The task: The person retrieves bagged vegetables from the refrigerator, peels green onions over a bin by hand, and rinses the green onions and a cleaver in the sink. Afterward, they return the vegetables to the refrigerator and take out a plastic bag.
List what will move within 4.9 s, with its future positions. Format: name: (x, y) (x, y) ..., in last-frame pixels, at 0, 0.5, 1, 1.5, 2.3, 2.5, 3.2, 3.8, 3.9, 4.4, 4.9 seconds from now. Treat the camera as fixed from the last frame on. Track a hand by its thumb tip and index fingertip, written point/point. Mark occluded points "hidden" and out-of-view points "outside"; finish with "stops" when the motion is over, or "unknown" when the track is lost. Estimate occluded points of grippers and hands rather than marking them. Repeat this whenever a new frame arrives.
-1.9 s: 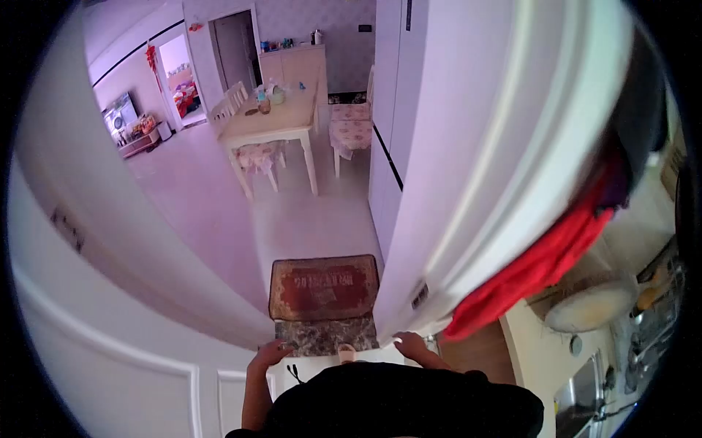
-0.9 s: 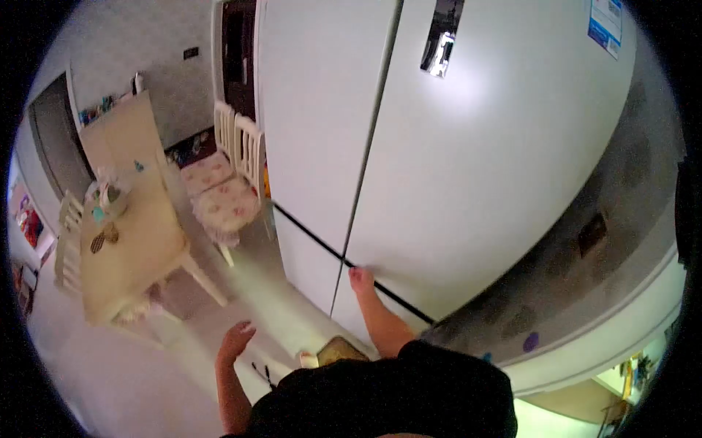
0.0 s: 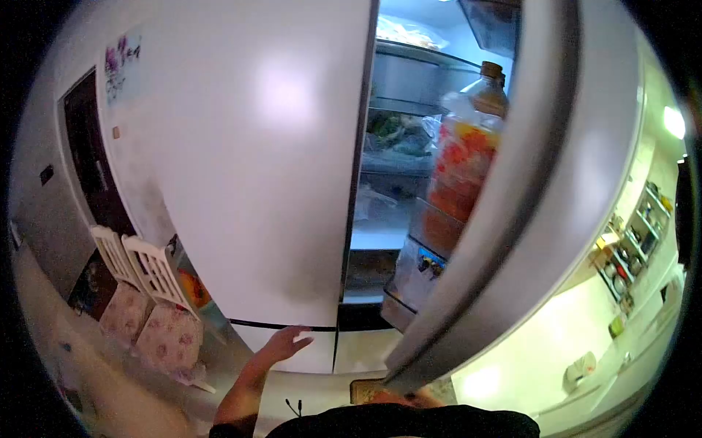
white upper right refrigerator door: (516, 192) (570, 249) (564, 242) (566, 231) (575, 230) (565, 236) (445, 239) (409, 245) (390, 268) stops
clear plastic bag of green vegetables: hidden (369, 130) (369, 130) (354, 127) (436, 171) (442, 211) (272, 344) (272, 360) (284, 364) (373, 402) (320, 409)
left hand: (312, 341)/(307, 331) (418, 272)/(416, 257) (429, 170)/(420, 155) (355, 130)/(353, 113) (416, 206)/(408, 195) (414, 249)/(401, 233) (245, 368)/(234, 350) (256, 380)/(252, 365) (272, 383)/(274, 374) (332, 406)/(345, 411) (327, 410)/(334, 405)
right hand: (409, 378)/(406, 381) (478, 355)/(474, 357) (473, 334)/(470, 337) (468, 325)/(465, 329) (473, 334)/(469, 339) (477, 341)/(473, 345) (376, 362)/(374, 366) (345, 326)/(339, 328) (349, 338)/(340, 339) (365, 417)/(369, 405) (338, 426)/(357, 423)

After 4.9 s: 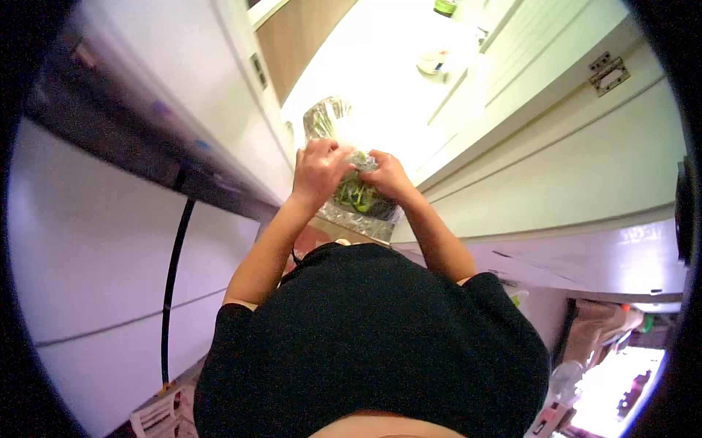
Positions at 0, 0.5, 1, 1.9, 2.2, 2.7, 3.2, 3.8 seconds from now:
clear plastic bag of green vegetables: (349, 164) (319, 161) (383, 115) outside outside outside outside outside
left hand: (349, 164)/(347, 154) (261, 67)/(258, 71) (351, 109)/(372, 84) outside outside outside outside outside
right hand: (364, 174)/(365, 159) (324, 158)/(334, 152) (391, 122)/(396, 114) outside outside outside outside outside

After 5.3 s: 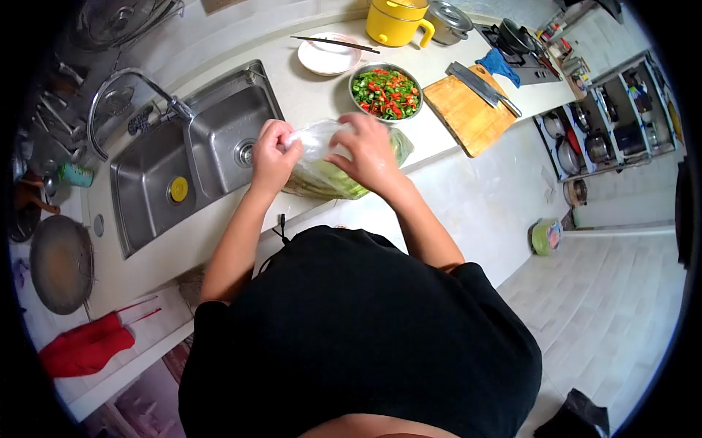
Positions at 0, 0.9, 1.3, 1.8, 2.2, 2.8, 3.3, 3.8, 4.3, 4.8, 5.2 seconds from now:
clear plastic bag of green vegetables: (335, 162) (338, 167) (339, 160) (340, 161) (333, 164) (339, 145) (331, 163) (328, 158) (321, 159) stops
metal bowl of chopped peppers: (386, 94) (386, 94) (387, 93) (388, 76) stops
long green onion with roots: hidden hidden hidden hidden hidden hidden hidden hidden (317, 155) (317, 148) (320, 132)
left hand: (292, 141)/(286, 135) (237, 163)/(223, 151) (268, 155)/(268, 151) (284, 169)/(282, 164) (312, 178)/(316, 167) (316, 168)/(315, 165) (288, 166)/(288, 157) (298, 175)/(308, 166) (295, 181)/(305, 170) (283, 137)/(292, 128) (299, 137)/(303, 131)
right hand: (338, 150)/(346, 135) (399, 188)/(396, 177) (406, 118)/(406, 115) (403, 99)/(406, 92) (348, 149)/(343, 146) (344, 160)/(340, 157) (355, 177)/(343, 173) (333, 130)/(327, 128) (309, 150)/(313, 147) (317, 157)/(319, 150) (311, 127)/(316, 120)

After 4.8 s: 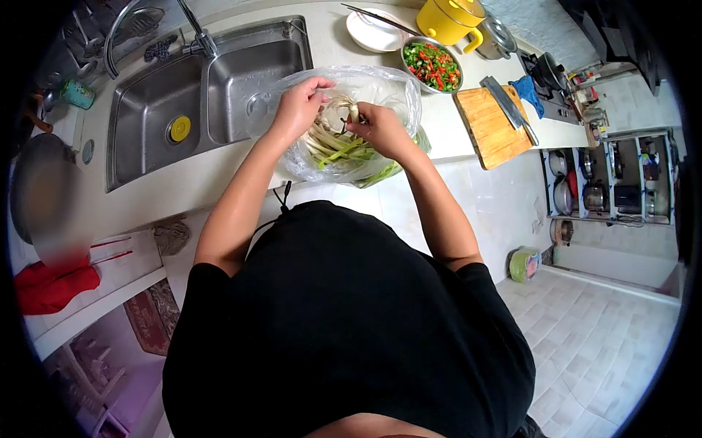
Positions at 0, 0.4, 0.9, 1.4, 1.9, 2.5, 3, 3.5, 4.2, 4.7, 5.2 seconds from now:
clear plastic bag of green vegetables: (346, 129) (345, 131) (332, 121) (330, 121) (331, 127) (330, 124) (328, 124) (326, 118) (326, 118) (326, 118) (325, 125)
long green onion with roots: (353, 118) (370, 102) (367, 94) (338, 110) (306, 99) (284, 94) (272, 67) (281, 72) (266, 69) (184, 52) hidden
thin green onion stalk: hidden hidden hidden hidden (316, 133) (321, 136) (314, 132) (313, 124) (435, 2) (362, 54) (319, 122)
left hand: (320, 96)/(331, 90) (336, 101)/(342, 96) (341, 126)/(340, 112) (333, 104)/(333, 101) (285, 100)/(289, 96) (253, 97)/(260, 92) (227, 66)/(235, 59) (248, 65)/(254, 60) (218, 66)/(226, 58) (120, 61)/(126, 48) unknown
right hand: (351, 127)/(355, 121) (363, 94)/(368, 88) (365, 72)/(367, 71) (367, 113)/(365, 105) (383, 109)/(384, 110) (378, 85)/(373, 77) (379, 83)/(376, 74) (340, 111)/(341, 105) (434, 4)/(430, 5) (363, 72)/(369, 71) (349, 113)/(349, 113)

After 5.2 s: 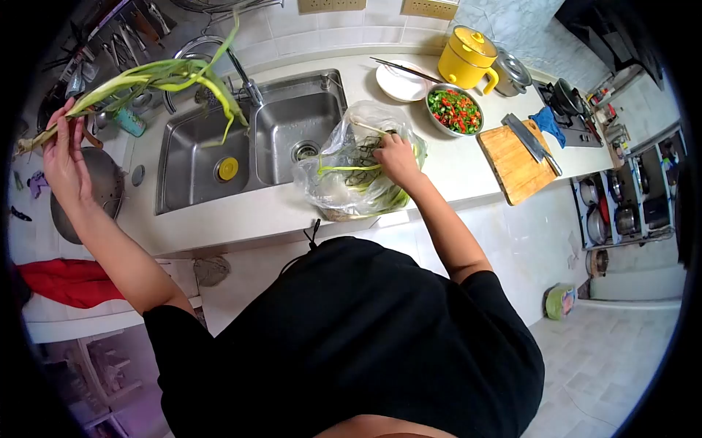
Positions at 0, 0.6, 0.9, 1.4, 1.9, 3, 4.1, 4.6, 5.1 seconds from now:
clear plastic bag of green vegetables: (362, 170) (357, 169) (489, 323) stops
long green onion with roots: (132, 79) (229, 63) (240, 45) (409, 85) (488, 387) (453, 405) (437, 409) (442, 404) (446, 401)
left hand: (62, 118)/(66, 105) (175, 59)/(183, 52) (181, 56)/(186, 50) (304, 57)/(323, 44) (498, 373)/(499, 372) (455, 404)/(453, 403) (460, 389)/(458, 392) (445, 407)/(441, 404) (450, 401)/(447, 403)
right hand: (382, 159)/(383, 159) (380, 161)/(375, 160) (425, 213)/(424, 207) (432, 329)/(433, 324) (429, 428)/(430, 425) (455, 408)/(453, 407) (441, 413)/(438, 411) (443, 408)/(441, 405) (444, 408)/(441, 406)

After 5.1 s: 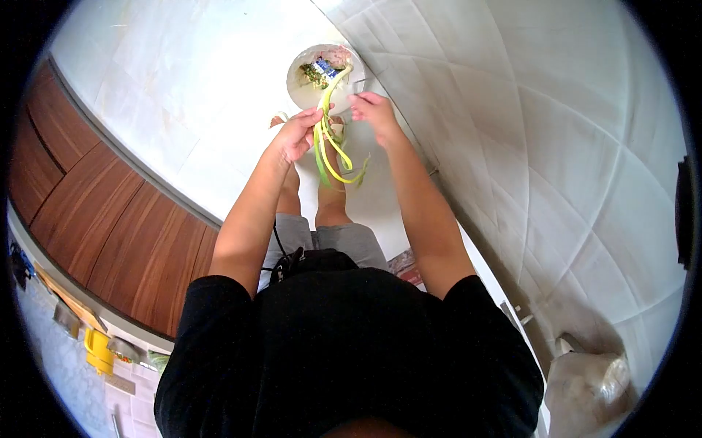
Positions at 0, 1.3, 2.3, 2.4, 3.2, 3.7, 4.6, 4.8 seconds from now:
long green onion with roots: (325, 123) (329, 136) (341, 119) (342, 120) (358, 124) (358, 135) (362, 144) (359, 145)
left hand: (322, 110)/(333, 108) (331, 129)/(339, 128) (343, 127)/(346, 126) (345, 128)/(346, 126) (331, 72)/(317, 76) (340, 78)/(332, 80) (329, 76)/(334, 76) (339, 91)/(338, 91)
right hand: (352, 100)/(350, 103) (357, 88)/(361, 88) (340, 92)/(336, 96) (336, 94)/(332, 101) (340, 112)/(345, 107) (344, 123)/(350, 119) (367, 112)/(353, 114) (365, 111)/(351, 112)

